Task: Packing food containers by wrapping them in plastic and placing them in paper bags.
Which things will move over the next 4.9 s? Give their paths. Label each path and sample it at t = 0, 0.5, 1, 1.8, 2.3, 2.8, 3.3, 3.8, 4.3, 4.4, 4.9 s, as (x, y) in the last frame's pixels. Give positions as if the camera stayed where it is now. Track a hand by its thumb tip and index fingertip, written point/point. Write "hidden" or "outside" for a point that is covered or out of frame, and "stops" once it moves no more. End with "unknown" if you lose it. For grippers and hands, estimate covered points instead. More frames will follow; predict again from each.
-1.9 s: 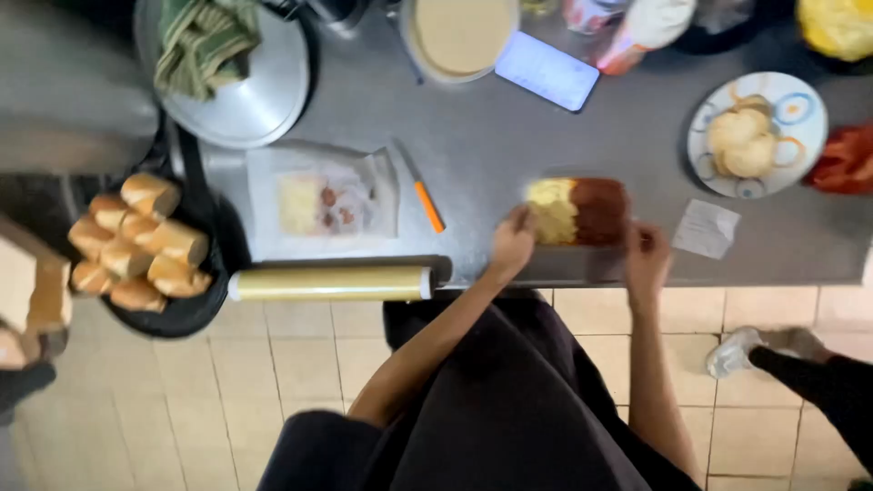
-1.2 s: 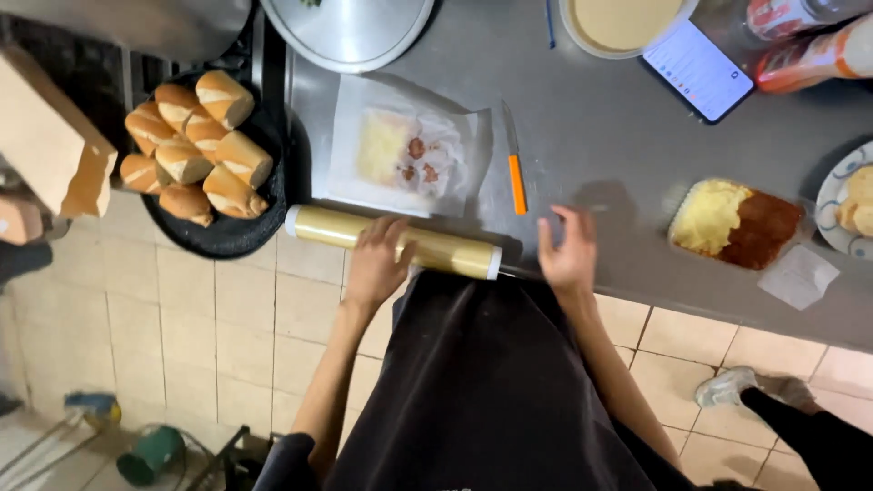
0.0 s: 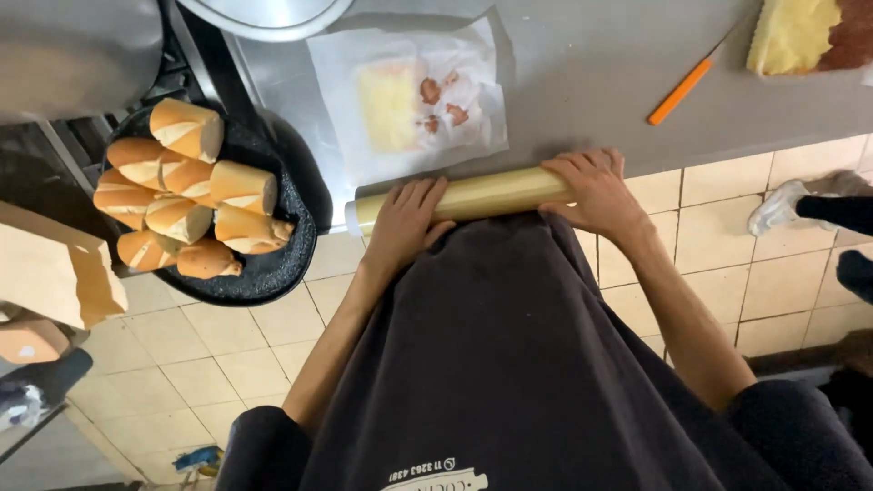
roll of plastic wrap: (477, 196) (487, 192) (485, 197) (492, 187) (482, 190) (484, 189) (471, 181) (485, 179) (489, 181) (492, 182) (498, 182)
left hand: (450, 226)/(442, 178) (424, 238)/(408, 195) (410, 239)/(398, 212) (387, 224)/(382, 215) (390, 221)/(387, 220) (376, 221)/(376, 213) (555, 171)/(560, 159) (530, 190)/(530, 178) (507, 195)/(506, 188) (499, 193)/(498, 189) (478, 212)/(469, 193)
right hand: (542, 210)/(546, 164) (564, 206)/(575, 170) (580, 197)/(588, 175) (587, 187)/(594, 166) (590, 177)/(587, 164) (591, 176)/(591, 168) (583, 183)/(588, 168) (580, 185)/(586, 181) (585, 186)/(592, 184) (585, 186)/(593, 185) (594, 182)/(600, 186)

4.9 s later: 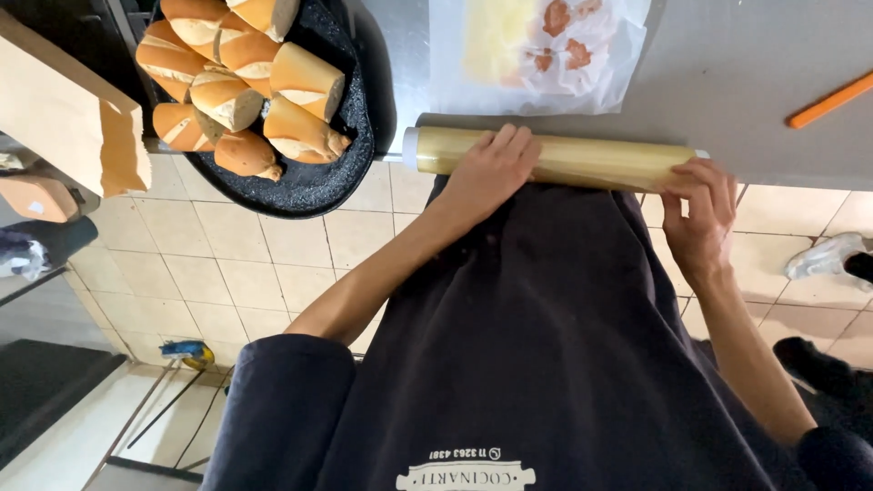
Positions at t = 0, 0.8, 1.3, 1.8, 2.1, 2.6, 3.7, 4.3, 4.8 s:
roll of plastic wrap: (555, 161) (568, 168) (575, 167) (588, 162) (552, 147) stops
paper-covered tray of mash and meatballs: (537, 44) (537, 44) (537, 44) (537, 44) (537, 44) (537, 44) (537, 44) (537, 44) (629, 4)
left hand: (533, 179)/(530, 154) (452, 166)/(461, 157) (459, 165)/(454, 157) (444, 193)/(453, 180) (413, 228)/(421, 217) (295, 239)/(347, 226) (584, 23)/outside (517, 3)/outside (505, 28)/(491, 31)
right hand: (667, 185)/(674, 190) (669, 194)/(678, 195) (683, 198)/(688, 197) (693, 215)/(699, 204) (710, 258)/(711, 240) outside outside (658, 14)/(667, 8) (674, 43)/(683, 44)

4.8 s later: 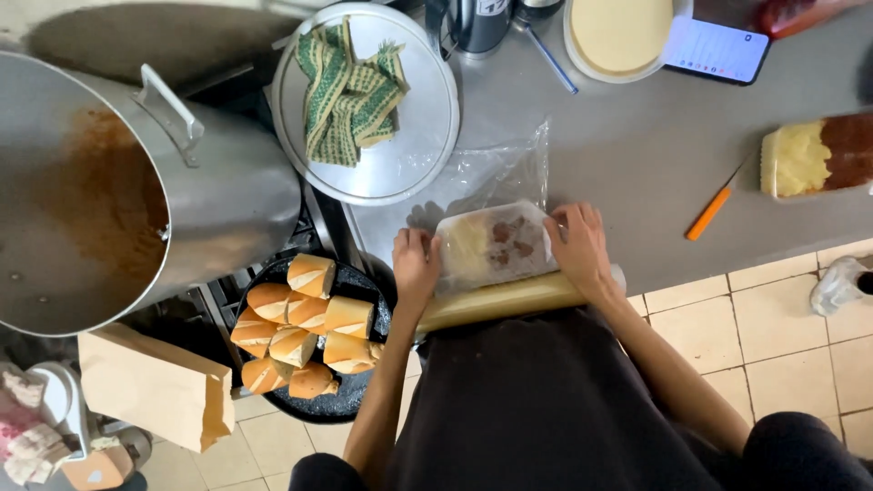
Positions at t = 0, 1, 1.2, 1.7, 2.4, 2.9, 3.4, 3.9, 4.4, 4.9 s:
roll of plastic wrap: (511, 299) (511, 299) (511, 299) (511, 299) (511, 299) (511, 299) (511, 299) (511, 299) (496, 281) (512, 253)
left hand: (438, 238)/(430, 241) (436, 246)/(439, 232) (434, 246)/(443, 232) (439, 243)/(450, 235) (464, 198)/(499, 218) (444, 215)/(475, 227) (442, 211)/(475, 221) (443, 207)/(477, 217) (439, 280)/(438, 276) (429, 261)/(428, 252)
right hand: (547, 220)/(554, 217) (532, 239)/(540, 242) (536, 237)/(544, 240) (544, 197)/(506, 215) (539, 212)/(509, 227) (549, 210)/(511, 223) (546, 213)/(516, 226) (540, 199)/(501, 214) (550, 200)/(513, 203) (551, 213)/(509, 216)

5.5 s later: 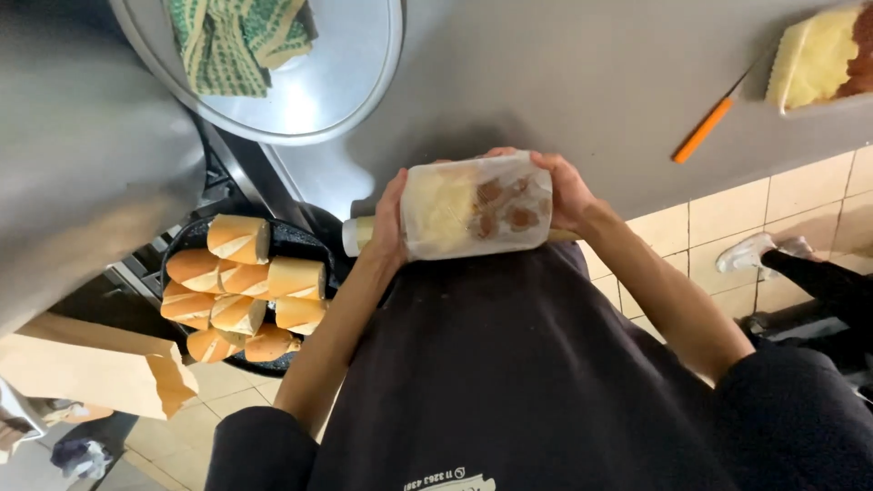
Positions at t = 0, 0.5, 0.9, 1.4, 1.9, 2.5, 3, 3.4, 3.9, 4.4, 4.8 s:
roll of plastic wrap: (464, 237) (464, 237) (464, 237) (464, 237) (464, 179) (457, 126) stops
orange-handled knife: (715, 116) (715, 116) (715, 116) (715, 116) (715, 116) (715, 116) (715, 116) (698, 133) (406, 189) (522, 160) (619, 136)
paper-covered tray of mash and meatballs: (476, 207) (479, 157) (482, 220) (483, 249) (477, 247) stops
left hand: (405, 168)/(450, 166) (374, 115)/(438, 114) (403, 179)/(447, 171) (418, 228)/(441, 221) (459, 213)/(460, 200) (466, 167)/(481, 155) (375, 192)/(374, 189) (380, 202)/(367, 169) (393, 211)/(371, 174) (392, 215)/(361, 172) (420, 186)/(398, 163)
right hand: (535, 153)/(489, 156) (548, 78)/(493, 102) (547, 151)/(493, 173) (522, 208)/(505, 206) (491, 171)/(486, 126) (479, 172)/(471, 164) (712, 140)/(751, 108) (685, 176)/(708, 151) (434, 181)/(440, 169) (783, 111)/(778, 105) (626, 146)/(634, 129)

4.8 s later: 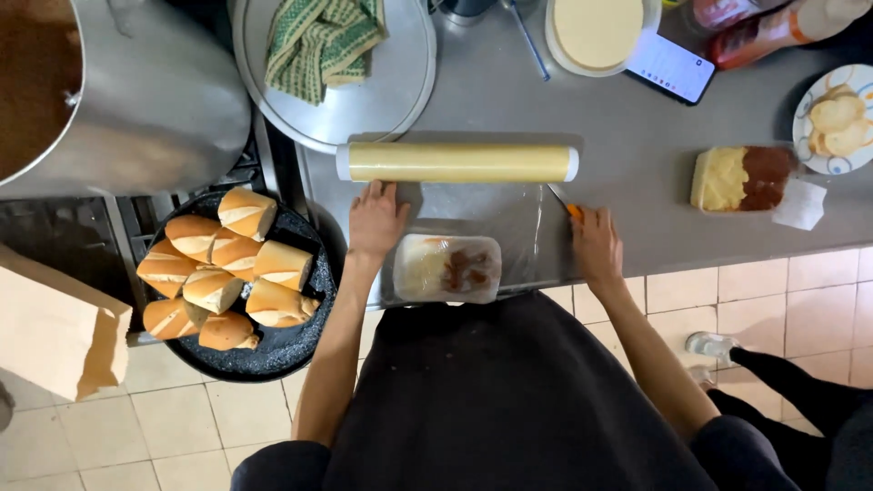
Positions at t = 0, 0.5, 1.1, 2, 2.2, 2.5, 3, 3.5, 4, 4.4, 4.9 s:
roll of plastic wrap: (457, 162) (454, 166) (458, 165) (450, 155) (454, 156) (436, 174) (449, 167) stops
left hand: (406, 211)/(393, 187) (387, 214)/(366, 208) (361, 219)/(363, 222) (411, 218)/(400, 205) (460, 210)/(448, 202) (494, 214)/(495, 216) (501, 219)/(507, 209) (388, 215)/(391, 213) (469, 261)/(464, 230) (504, 268)/(510, 268) (478, 260)/(488, 246)
right hand: (573, 220)/(581, 210) (506, 191)/(525, 138) (493, 192)/(493, 145) (492, 186)/(498, 130) (511, 189)/(525, 160) (498, 194)/(504, 155) (497, 228)/(505, 184) (507, 240)/(505, 232) (532, 274)/(526, 269) (510, 294)/(524, 283) (462, 303)/(461, 290)

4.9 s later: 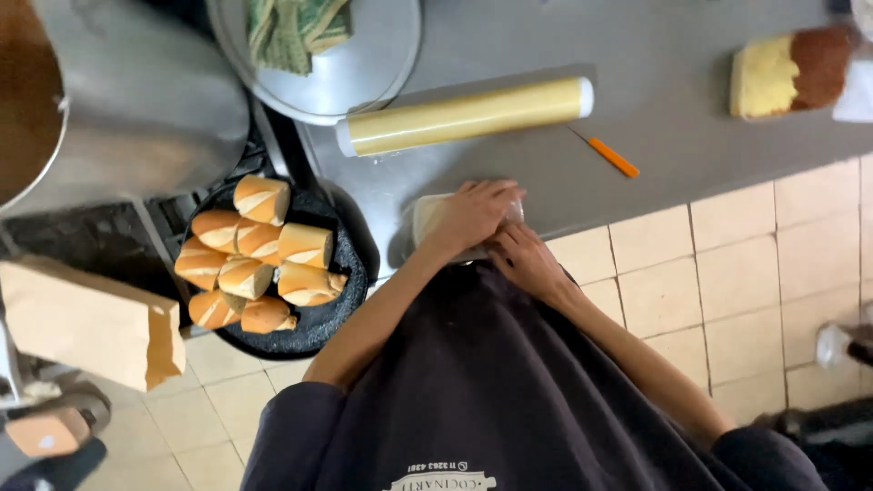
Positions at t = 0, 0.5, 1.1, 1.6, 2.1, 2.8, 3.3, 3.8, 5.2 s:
paper-covered tray of mash and meatballs: (467, 225) (454, 240) (454, 240) (454, 240) (451, 235) (452, 226) (449, 225) (442, 219) (687, 37)
left hand: (504, 209)/(513, 192) (412, 236)/(400, 214) (390, 244)/(384, 245) (399, 247)/(394, 249) (433, 255)/(421, 242) (423, 256)/(420, 254) (449, 244)/(425, 206) (437, 257)/(439, 220) (608, 44)/(594, 61)
right hand: (493, 256)/(491, 242) (412, 220)/(406, 201) (401, 226)/(386, 227) (401, 233)/(374, 230) (428, 214)/(414, 221) (419, 206)/(414, 197) (463, 241)/(459, 189) (444, 260)/(452, 207) (749, 25)/(751, 30)

